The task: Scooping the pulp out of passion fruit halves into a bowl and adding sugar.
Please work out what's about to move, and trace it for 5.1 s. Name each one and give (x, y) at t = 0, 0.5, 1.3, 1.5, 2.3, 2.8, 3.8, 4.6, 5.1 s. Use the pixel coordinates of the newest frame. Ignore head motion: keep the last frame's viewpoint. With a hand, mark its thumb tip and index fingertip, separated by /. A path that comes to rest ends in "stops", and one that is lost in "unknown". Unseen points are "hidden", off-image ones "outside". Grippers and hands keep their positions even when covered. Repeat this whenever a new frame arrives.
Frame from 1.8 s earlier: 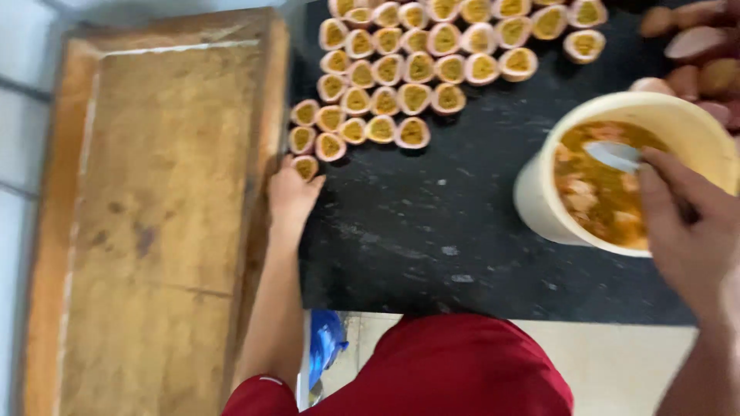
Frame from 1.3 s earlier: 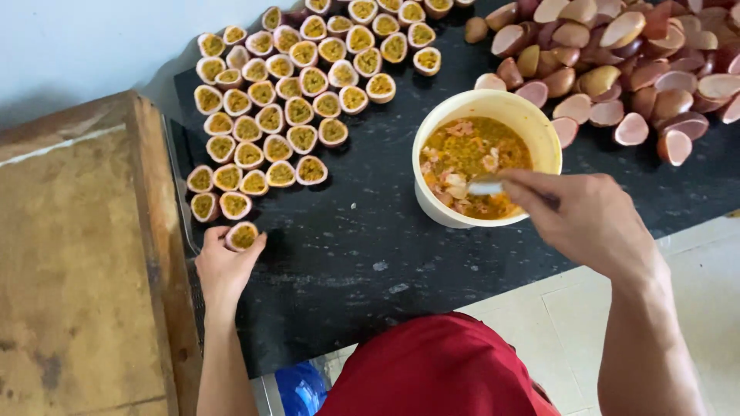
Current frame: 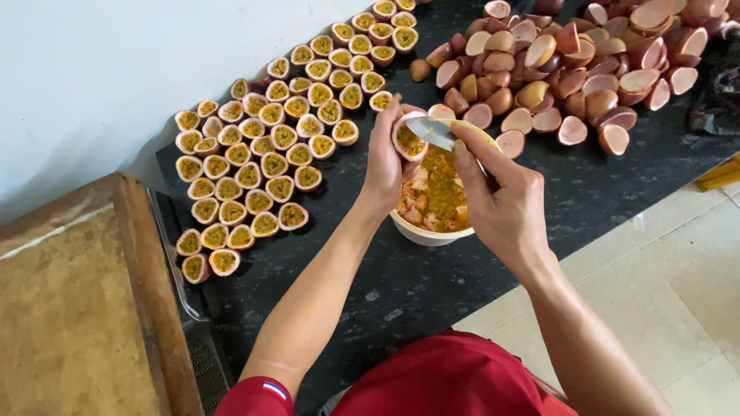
metal spoon: (439, 135) (445, 145) (459, 161) (456, 155) (466, 173) (460, 185) (481, 140) (482, 155) (505, 120)
passion fruit half: (409, 136) (423, 150) (436, 153) (442, 147) (431, 146) (442, 145) (428, 98) hidden hidden
left hand: (389, 102)/(421, 123) (415, 114)/(443, 135) (443, 127)/(421, 161) (446, 123)/(436, 154) (432, 119)/(430, 135) (437, 123)/(442, 131) (407, 76)/(425, 97) (459, 32)/(462, 52) (464, 16)/(531, 27)
right hand: (459, 152)/(458, 123) (465, 159)/(462, 136) (480, 171)/(471, 145) (473, 167)/(468, 145) (493, 188)/(489, 169) (484, 198)/(480, 186) (472, 168)/(471, 170) (489, 176)/(493, 163) (518, 142)/(522, 105)

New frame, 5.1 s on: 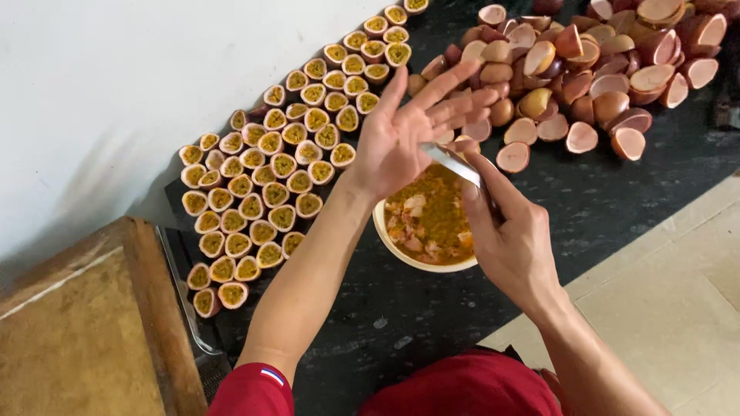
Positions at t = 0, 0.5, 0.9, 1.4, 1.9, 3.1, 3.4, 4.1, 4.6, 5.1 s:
metal spoon: (456, 165) (415, 217) (398, 222) (416, 198) (400, 194) (392, 214) (398, 208) (419, 208) (432, 206) (441, 170)
passion fruit half: (293, 244) (293, 244) (293, 244) (261, 233) (343, 177) (381, 196) (382, 190) (391, 184) (382, 176) (401, 172)
left hand: (398, 70)/(471, 69) (268, 181)/(287, 174) (288, 270)/(249, 253) (265, 251)/(256, 219) (311, 151)/(364, 171) (382, 168)/(393, 199) (381, 162)/(389, 198) (390, 167)/(395, 182) (373, 160)/(388, 165) (392, 168)/(403, 155)
right hand: (470, 188)/(471, 148) (430, 235)/(429, 205) (409, 235)/(412, 208) (432, 212)/(435, 192) (424, 214)/(419, 184) (438, 225)/(395, 202) (426, 228)/(406, 194) (443, 218)/(438, 195) (453, 225)/(452, 203) (421, 201)/(415, 200)

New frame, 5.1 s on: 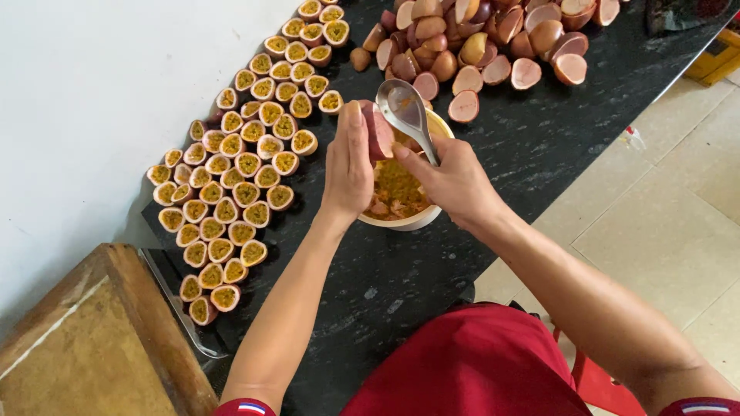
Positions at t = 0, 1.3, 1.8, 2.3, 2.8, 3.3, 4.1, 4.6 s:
metal spoon: (412, 119) (396, 153) (370, 163) (383, 148) (352, 142) (334, 141) (357, 166) (367, 151)
passion fruit half: (253, 252) (253, 252) (249, 267) (272, 183) (313, 143) (332, 144) (360, 152) (361, 147)
left hand: (361, 122)/(373, 112) (225, 253)/(209, 255) (267, 264)/(234, 272) (270, 204)/(269, 167) (280, 123)/(324, 133) (315, 115)/(334, 140) (363, 147)/(358, 152) (364, 114)/(365, 162)
right hand: (398, 152)/(395, 155) (399, 168)/(402, 146) (378, 176)/(382, 157) (393, 163)/(397, 140) (375, 153)/(371, 127) (360, 153)/(352, 125) (381, 175)/(360, 156) (401, 161)/(373, 131)

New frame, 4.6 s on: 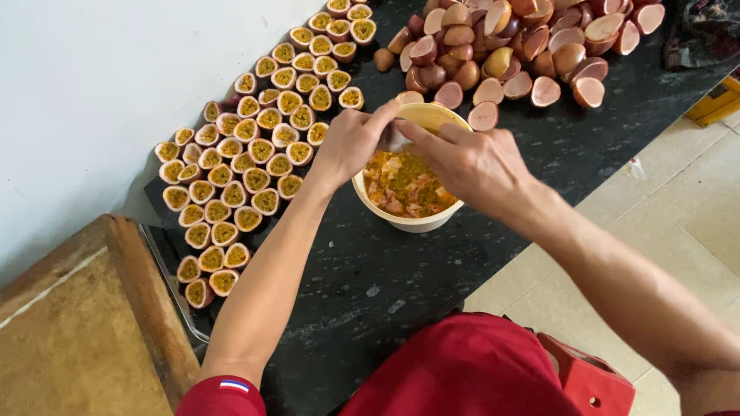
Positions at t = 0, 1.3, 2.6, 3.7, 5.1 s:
metal spoon: (395, 139) (421, 157) (396, 142) (408, 131) (383, 143)
passion fruit half: (223, 282) hidden hidden (239, 217) (376, 147)
left hand: (393, 103)/(385, 153) (372, 110)/(380, 124) (202, 233)/(191, 237) (229, 238)/(228, 210) (364, 114)/(392, 131)
right hand: (427, 153)/(404, 120) (450, 168)/(446, 157) (412, 154)/(412, 143) (419, 146)/(419, 128) (406, 155)/(388, 128)

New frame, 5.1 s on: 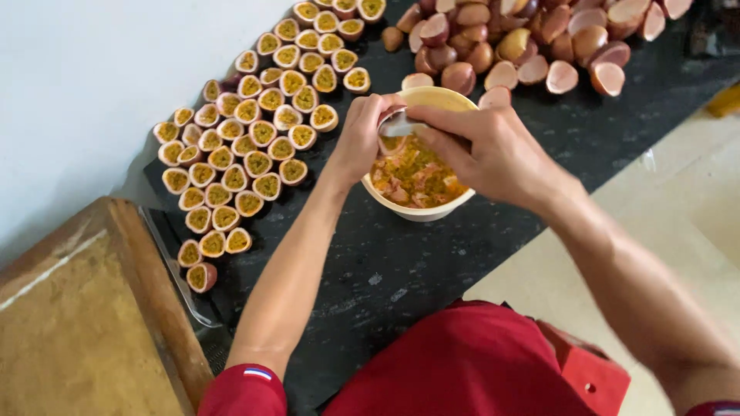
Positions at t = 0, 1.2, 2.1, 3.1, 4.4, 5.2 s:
metal spoon: (402, 125) (426, 139) (456, 147) (398, 139) (424, 107) (402, 113)
passion fruit half: (391, 129) (393, 109) (449, 41) hidden hidden hidden
passion fruit half: (238, 240) (238, 240) (238, 240) (238, 240) (351, 105) (391, 117)
left hand: (381, 95)/(409, 113) (386, 74)/(383, 108) (459, 29)/(442, 27) (244, 257)/(207, 245) (310, 79)/(370, 105) (379, 82)/(402, 109)
right hand: (427, 139)/(409, 108) (451, 146)/(445, 128) (472, 157)/(467, 138) (411, 142)/(412, 127) (443, 126)/(442, 99) (427, 130)/(421, 101)

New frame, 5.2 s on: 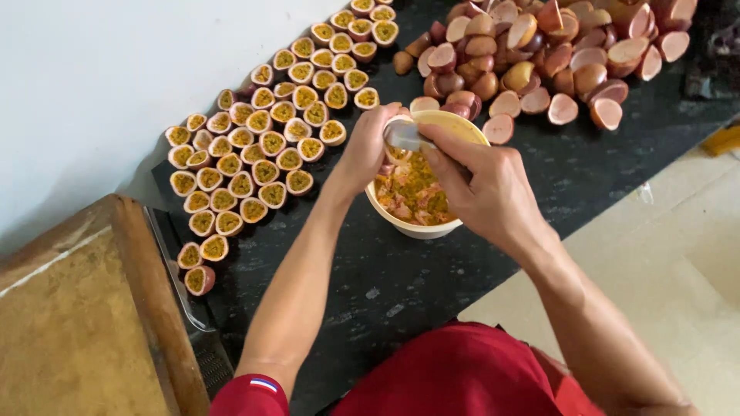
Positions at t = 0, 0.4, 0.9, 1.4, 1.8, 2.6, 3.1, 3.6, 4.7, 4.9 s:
metal spoon: (409, 136) (416, 156) (431, 149) (437, 148) (444, 146) (462, 148) (441, 158) (415, 166) (425, 152) (403, 139)
passion fruit half: (397, 138) (408, 141) (418, 135) (417, 119) (428, 114) (462, 57) hidden hidden hidden hidden
passion fruit half: (199, 280) (199, 280) (199, 280) (199, 280) (199, 280) (199, 280) (199, 280) (189, 279) (299, 143) (339, 131)
left hand: (388, 104)/(408, 131) (406, 116)/(405, 153) (420, 109)/(419, 140) (423, 102)/(414, 134) (431, 100)/(423, 128) (466, 26)/(455, 59) (291, 155)/(281, 158) (221, 280)/(205, 284) (273, 132)/(323, 125) (296, 107)/(361, 120)
right hand: (431, 154)/(428, 126) (441, 173)/(423, 150) (448, 163)/(443, 144) (457, 163)/(453, 147) (467, 158)/(463, 138) (480, 163)/(479, 149) (460, 171)/(458, 155) (433, 178)/(432, 161) (443, 165)/(445, 146) (424, 155)/(423, 132)

